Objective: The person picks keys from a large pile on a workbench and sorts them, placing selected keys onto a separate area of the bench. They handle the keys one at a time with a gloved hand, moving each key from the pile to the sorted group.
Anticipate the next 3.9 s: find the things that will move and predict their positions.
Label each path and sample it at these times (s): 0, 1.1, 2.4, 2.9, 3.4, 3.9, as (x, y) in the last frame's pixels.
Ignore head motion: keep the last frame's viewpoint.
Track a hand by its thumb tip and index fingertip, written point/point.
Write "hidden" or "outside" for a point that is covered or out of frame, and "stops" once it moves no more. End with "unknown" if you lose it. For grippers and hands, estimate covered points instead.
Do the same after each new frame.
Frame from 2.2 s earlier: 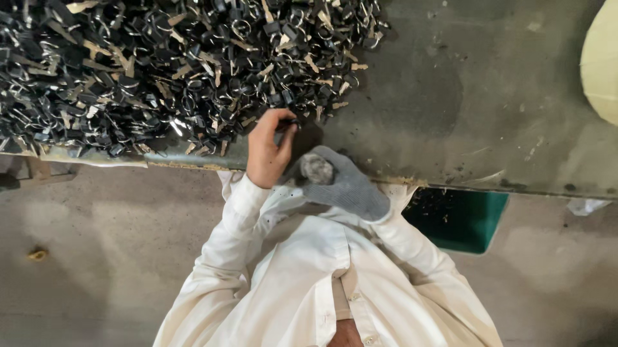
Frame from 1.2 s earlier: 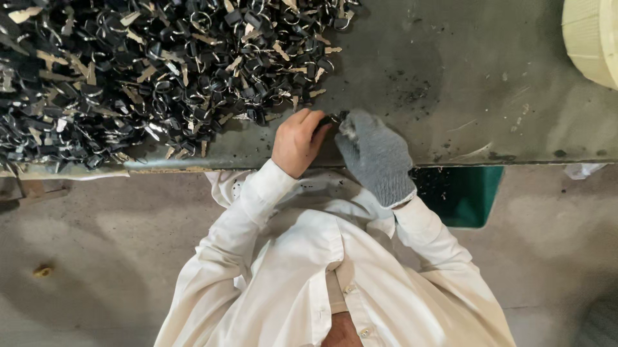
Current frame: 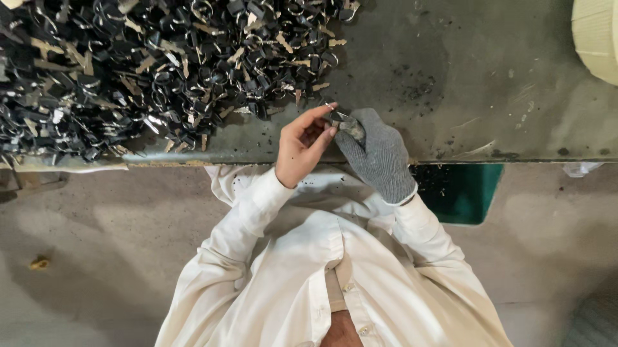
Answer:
black-headed keys on a ring: (333, 116) (344, 104) (339, 104) (339, 102) (341, 103) (343, 118)

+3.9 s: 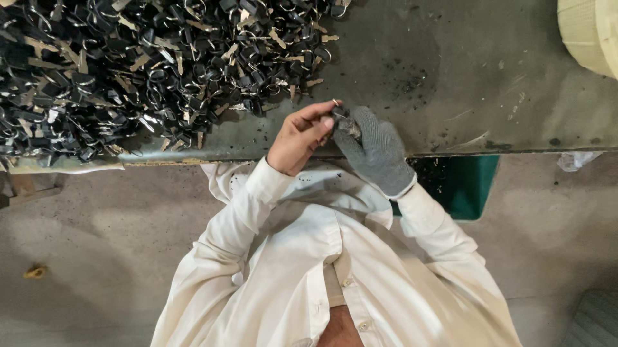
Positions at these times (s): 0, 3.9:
black-headed keys on a ring: (338, 114) (412, 68)
left hand: (330, 122)/(336, 102) (340, 301)/outside
right hand: (339, 133)/(349, 111) (454, 83)/(492, 68)

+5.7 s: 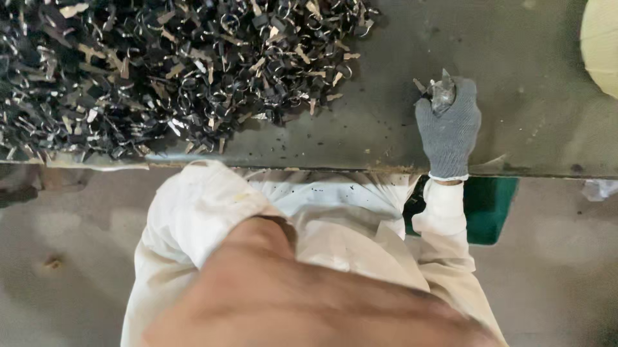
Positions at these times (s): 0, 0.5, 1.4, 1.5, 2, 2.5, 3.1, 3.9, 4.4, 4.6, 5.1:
small trimming tool with wrapped handle: (442, 94) (439, 113) (360, 136) (359, 135) (348, 129) (354, 135) (360, 143) (375, 124) (355, 134) (362, 139) (361, 139)
black-headed keys on a ring: hidden (310, 77) (351, 112) (349, 113) (350, 115) (350, 119) (349, 127) (359, 121) (358, 119) (357, 116) (355, 115)
left hand: outside (317, 102)/(315, 74) (338, 131)/(337, 118) (335, 134)/(333, 121) (332, 137)/(337, 126) (328, 139)/(335, 120) (340, 140)/(345, 117) (348, 135)/(343, 127) (335, 140)/(340, 124) (333, 138)/(344, 117) (338, 134)/(345, 115)
right hand: (426, 100)/(447, 89) (420, 120)/(444, 103) (355, 142)/(369, 125) (349, 143)/(364, 132) (350, 136)/(362, 128) (353, 140)/(369, 132) (347, 147)/(361, 127) (369, 131)/(384, 122) (354, 141)/(369, 131) (354, 144)/(369, 134) (356, 149)/(369, 134)

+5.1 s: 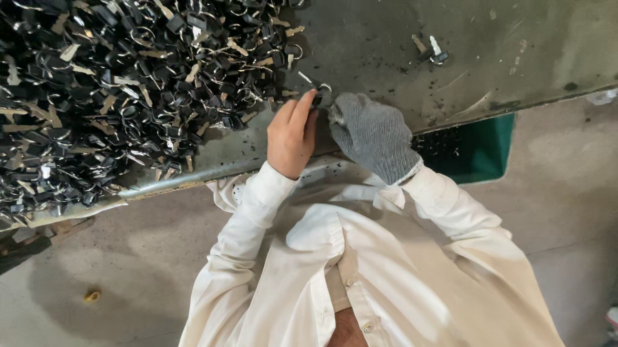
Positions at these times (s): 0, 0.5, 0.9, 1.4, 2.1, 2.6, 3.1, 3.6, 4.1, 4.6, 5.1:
small trimming tool with wrapped handle: (335, 115) (329, 118) (342, 111) (360, 80) (365, 86) (344, 100) (336, 100) (339, 99) (339, 103) (342, 102) (340, 116)
black-headed keys on a ring: (319, 93) (315, 91) (321, 103) (345, 89) (383, 68) stops
black-headed keys on a ring: hidden hidden hidden (262, 91) (315, 92) (320, 74) (326, 82) (324, 79) (320, 85) (313, 87) (319, 88)
left hand: (311, 115)/(311, 94) (311, 118)/(312, 98) (322, 121)/(321, 98) (267, 110)/(267, 91) (319, 107)/(315, 82) (321, 101)/(316, 92) (317, 116)/(317, 99) (320, 112)/(321, 100) (317, 113)/(317, 99) (316, 111)/(313, 93) (317, 117)/(316, 101)
right hand: (332, 126)/(342, 107) (330, 125)/(339, 113) (331, 120)/(339, 103) (354, 91)/(366, 68) (351, 99)/(362, 67) (336, 109)/(346, 90) (337, 108)/(348, 99) (339, 107)/(347, 93) (333, 109)/(347, 100) (335, 110)/(348, 97) (340, 122)/(347, 106)

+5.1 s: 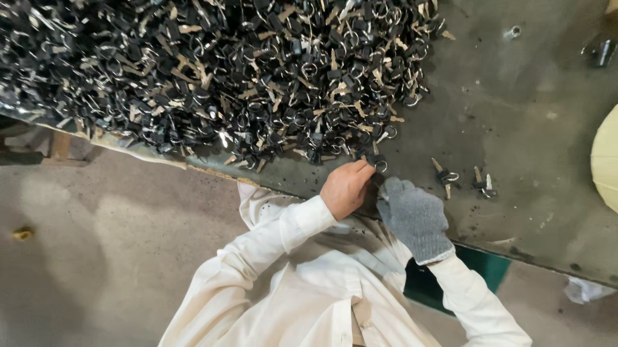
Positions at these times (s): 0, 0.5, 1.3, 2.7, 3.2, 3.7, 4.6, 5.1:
small trimming tool with wrapped handle: (383, 194) (379, 185) (379, 184) (398, 184) (405, 175) (374, 180) (376, 189) (385, 191)
black-headed keys on a ring: (379, 164) (378, 164) (375, 159) (376, 186) (378, 174) (376, 171) (374, 163) (375, 177)
left hand: (364, 184)/(371, 173) (359, 188)/(374, 172) (358, 180)/(369, 166) (364, 183)/(373, 173) (366, 182)/(368, 172) (348, 183)/(359, 175) (361, 179)/(369, 159) (363, 185)/(372, 175)
right hand: (380, 198)/(392, 189) (374, 192)/(384, 178) (376, 193)/(388, 184) (381, 196)/(391, 173) (394, 182)/(408, 175) (372, 186)/(383, 179) (370, 193)/(384, 188) (375, 195)/(389, 187)

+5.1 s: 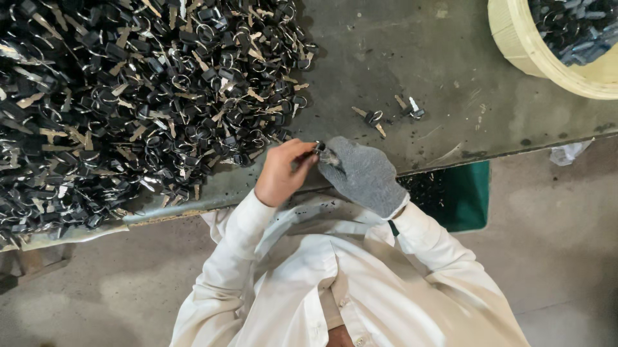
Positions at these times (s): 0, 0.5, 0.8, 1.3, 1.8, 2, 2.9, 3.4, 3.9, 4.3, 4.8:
small trimming tool with wrapped handle: (330, 157) (322, 153) (319, 149) (318, 150) (346, 126) (335, 142) (317, 157) (309, 151) (307, 157) (316, 155) (322, 161)
black-headed keys on a ring: (318, 148) (314, 143) (312, 141) (308, 139) (355, 126) (372, 121) stops
black-headed keys on a ring: hidden hidden hidden hidden (284, 135) (289, 135) (300, 142) (299, 142) (297, 138) (301, 145) (301, 150)
left hand: (312, 160)/(316, 148) (300, 167)/(305, 150) (301, 160)/(302, 149) (299, 156)/(300, 148) (298, 151)/(292, 142) (293, 154)/(292, 144) (296, 160)/(296, 152) (295, 162)/(296, 153) (294, 159)/(295, 143) (299, 157)/(299, 138) (298, 158)/(292, 139)
right hand: (322, 165)/(332, 151) (321, 157)/(329, 150) (318, 154)/(330, 147) (312, 151)/(324, 142) (331, 136)/(345, 121) (326, 151)/(338, 139) (315, 162)/(326, 152) (313, 154)/(321, 147) (308, 160)/(318, 149) (309, 165)/(318, 150) (315, 169)/(329, 159)

